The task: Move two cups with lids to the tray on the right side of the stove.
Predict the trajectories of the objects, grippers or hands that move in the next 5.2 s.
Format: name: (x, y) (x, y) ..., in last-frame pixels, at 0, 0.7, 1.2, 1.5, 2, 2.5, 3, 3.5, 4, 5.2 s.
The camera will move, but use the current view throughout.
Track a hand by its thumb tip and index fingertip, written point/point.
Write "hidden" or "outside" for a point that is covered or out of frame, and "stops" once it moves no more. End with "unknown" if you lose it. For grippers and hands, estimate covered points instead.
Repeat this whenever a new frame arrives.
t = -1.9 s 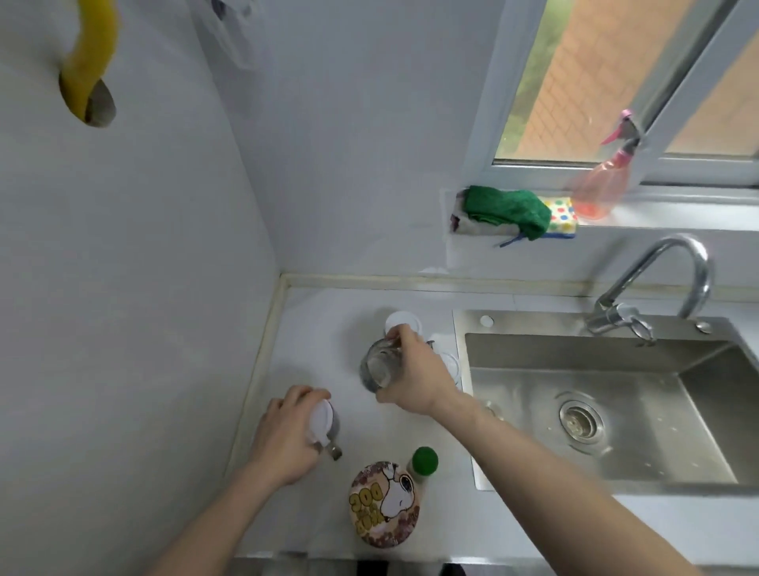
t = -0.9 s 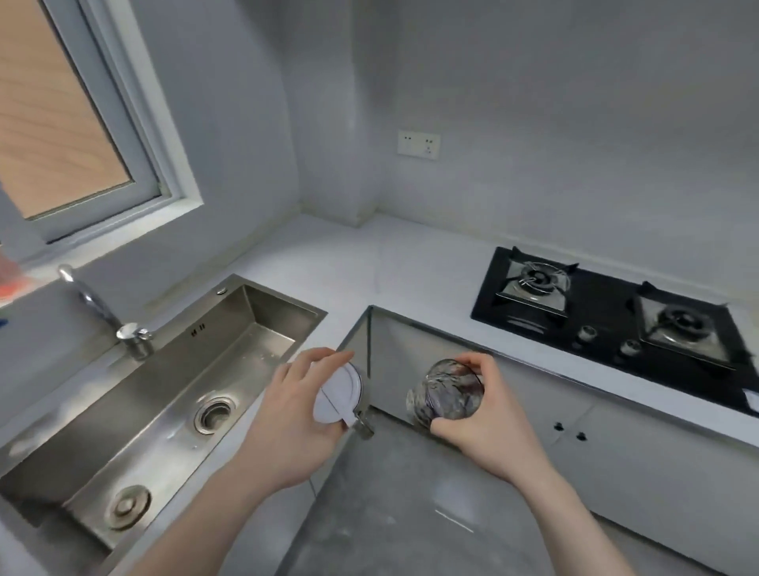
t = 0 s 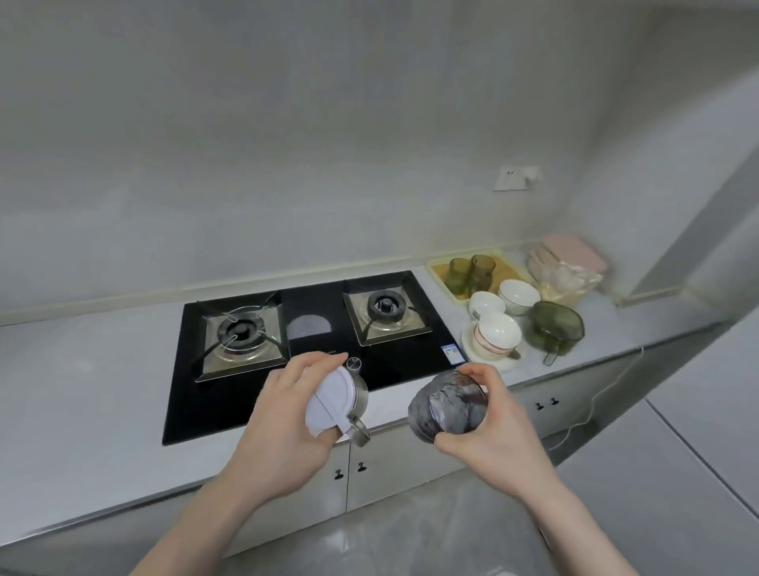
gray textured drinking glass: (447, 407) (537, 297) (549, 260) (546, 248) (523, 244) (501, 260) (494, 270) stops
glass cup with white lid: (337, 400) (511, 259) (551, 223) (549, 206) (563, 188) (565, 189) (559, 190) (554, 189) (551, 198) (538, 245)
left hand: (338, 426)/(345, 354) (473, 301)/(479, 250) (505, 269)/(505, 222) (505, 251)/(502, 210) (516, 233)/(514, 195) (520, 239)/(513, 204) (518, 240)/(509, 207) (527, 233)/(498, 209) (538, 232)/(510, 205) (518, 239)/(510, 221)
right hand: (440, 441)/(456, 376) (549, 301)/(558, 263) (559, 260)/(567, 230) (553, 249)/(561, 223) (534, 243)/(535, 225) (514, 258)/(511, 242) (507, 269)/(503, 252) (534, 221)/(531, 223) (532, 230)/(530, 231) (537, 265)/(533, 262)

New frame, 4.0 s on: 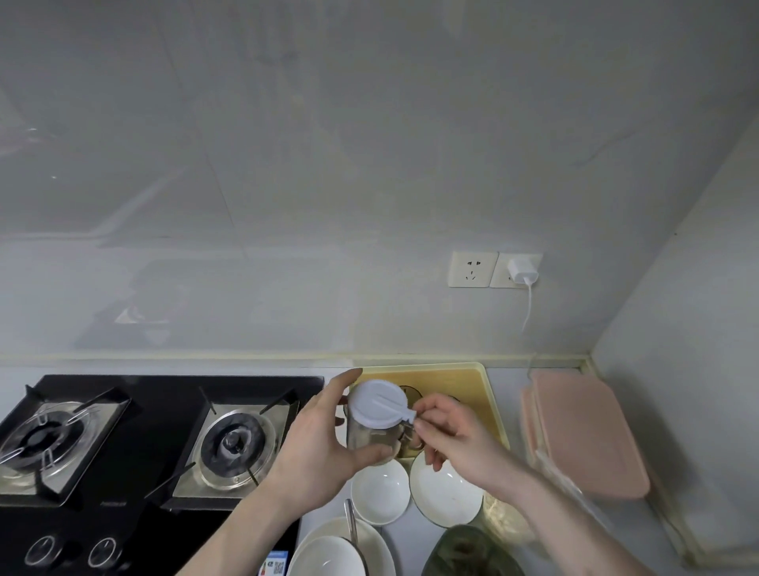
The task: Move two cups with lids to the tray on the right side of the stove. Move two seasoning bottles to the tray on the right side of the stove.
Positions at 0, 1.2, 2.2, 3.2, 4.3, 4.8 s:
glass cup with white lid: (377, 417) (486, 417) (481, 425) stops
left hand: (392, 452)/(361, 370) (346, 456)/(343, 410) outside unknown
right hand: (418, 423)/(416, 421) (494, 445)/(497, 430) outside unknown

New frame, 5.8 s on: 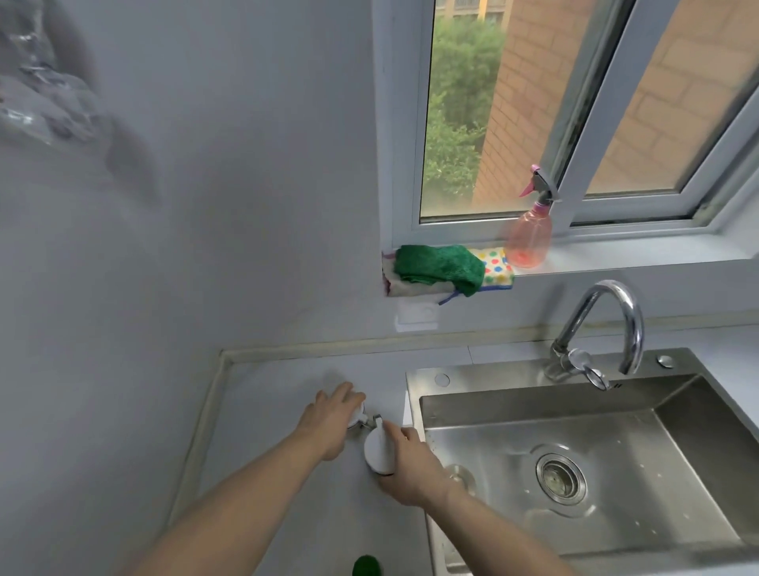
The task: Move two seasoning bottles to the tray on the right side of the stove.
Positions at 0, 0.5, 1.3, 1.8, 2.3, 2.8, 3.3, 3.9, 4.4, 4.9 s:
glass cup with white lid: (355, 416) (334, 441) (468, 467) outside hidden hidden hidden hidden hidden hidden
glass cup with white lid: (379, 450) (387, 465) (580, 546) outside hidden hidden hidden hidden hidden hidden
left hand: (327, 434)/(359, 395) (328, 463)/(329, 417) (507, 541)/(496, 460) outside unknown
right hand: (376, 474)/(386, 422) (378, 497)/(397, 448) outside/(629, 556) unknown

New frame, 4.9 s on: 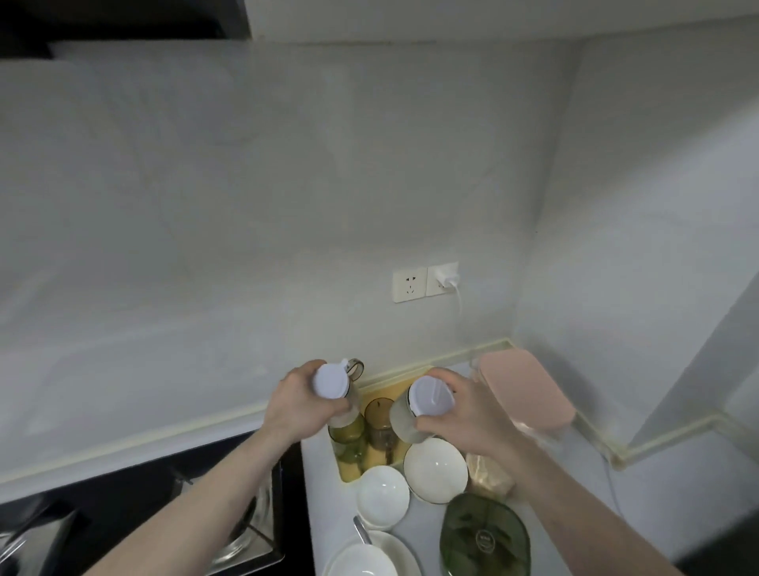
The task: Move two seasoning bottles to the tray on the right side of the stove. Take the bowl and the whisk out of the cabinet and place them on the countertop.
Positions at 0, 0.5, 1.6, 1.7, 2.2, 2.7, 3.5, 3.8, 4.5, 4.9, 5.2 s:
glass cup with white lid: (334, 387) (343, 365) (348, 387) (348, 389) (353, 395) stops
glass cup with white lid: (423, 404) (439, 378) (442, 380) (439, 381) (434, 383) (393, 358) (383, 384) (382, 381) (381, 399) stops
left hand: (349, 405)/(336, 376) (362, 375)/(337, 354) (366, 398)/(337, 385) (367, 396)/(336, 384) (366, 371)/(340, 383) (339, 385)/(329, 370) (302, 424)/(304, 402) (283, 446)/(290, 419) outside unknown
right hand: (415, 424)/(422, 374) (437, 386)/(441, 351) (432, 378)/(446, 352) (430, 380)/(444, 354) (429, 383)/(437, 358) (385, 363)/(395, 342) (373, 386)/(390, 369) (374, 381)/(385, 362) outside unknown

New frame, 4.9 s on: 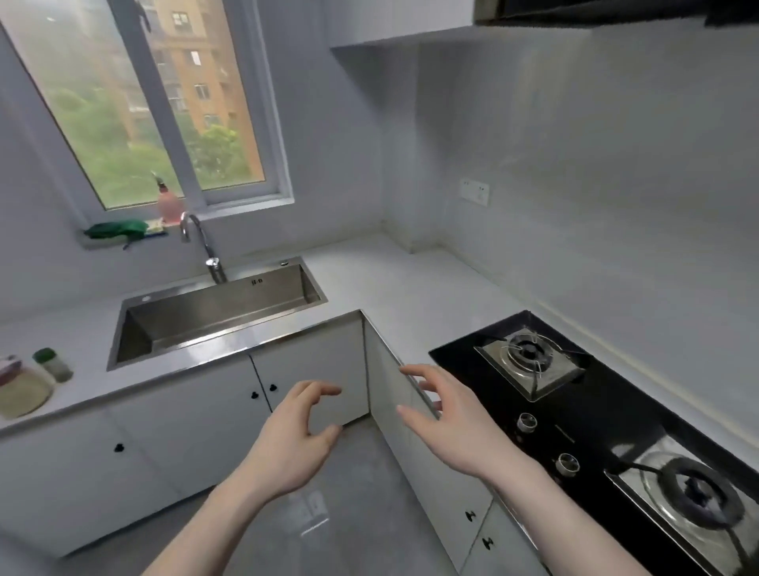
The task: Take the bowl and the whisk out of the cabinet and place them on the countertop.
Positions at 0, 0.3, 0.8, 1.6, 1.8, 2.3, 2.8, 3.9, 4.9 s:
jar with Snoopy lid: (19, 387) (19, 387) (19, 387) (19, 387) (19, 387) (16, 382) (22, 384) (222, 406) outside
small seasoning bottle with green cap: (52, 365) (52, 365) (52, 365) (52, 365) (52, 365) (48, 364) (70, 366) (243, 461) outside
left hand: (334, 425)/(342, 394) (232, 400)/(237, 373) (127, 359)/(125, 337) outside outside (2, 354)/outside outside/(2, 343) (150, 416)/(205, 354) outside
right hand: (401, 405)/(399, 367) (298, 364)/(295, 335) (194, 314)/(187, 297) (44, 325)/(49, 314) (35, 333)/(40, 321) (37, 359)/(25, 348) (49, 358)/(52, 349) (196, 453)/(216, 429) outside

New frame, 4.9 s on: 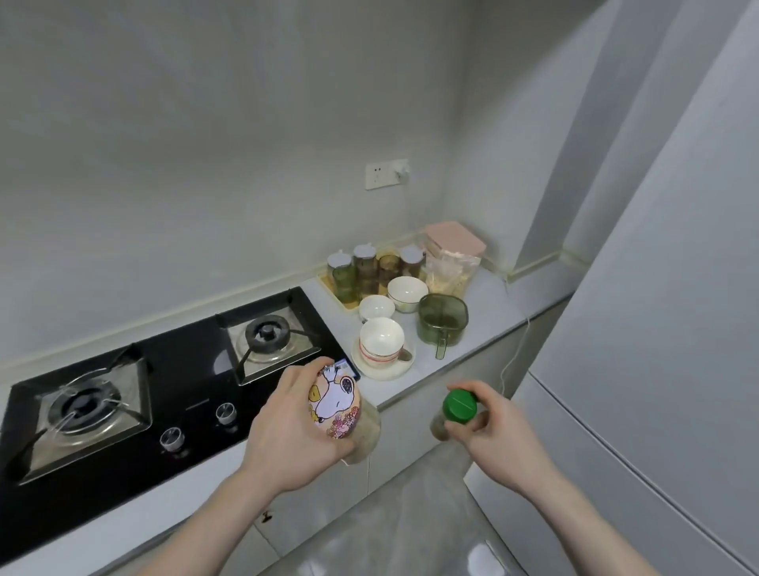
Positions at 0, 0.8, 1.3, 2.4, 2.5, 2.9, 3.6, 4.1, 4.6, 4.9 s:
jar with Snoopy lid: (343, 409) (380, 271) (355, 276) (352, 293) stops
small seasoning bottle with green cap: (455, 411) (480, 285) (485, 272) (472, 287) (471, 287) (468, 254) (424, 229) (400, 226) (390, 244) (390, 248)
left hand: (356, 442)/(336, 358) (393, 288)/(374, 240) (369, 279)/(343, 258) (366, 293)/(336, 281) (366, 294)/(337, 281) (368, 296)/(339, 282) (372, 290)/(335, 285) (359, 290)/(341, 279) (348, 295)/(339, 287) (345, 298)/(338, 287)
right hand: (446, 429)/(447, 395) (475, 292)/(476, 275) (479, 277)/(482, 264) (470, 289)/(471, 284) (470, 289)/(471, 283) (461, 260)/(464, 245) (419, 232)/(419, 221) (398, 228)/(398, 220) (393, 247)/(390, 240) (394, 249)/(388, 242)

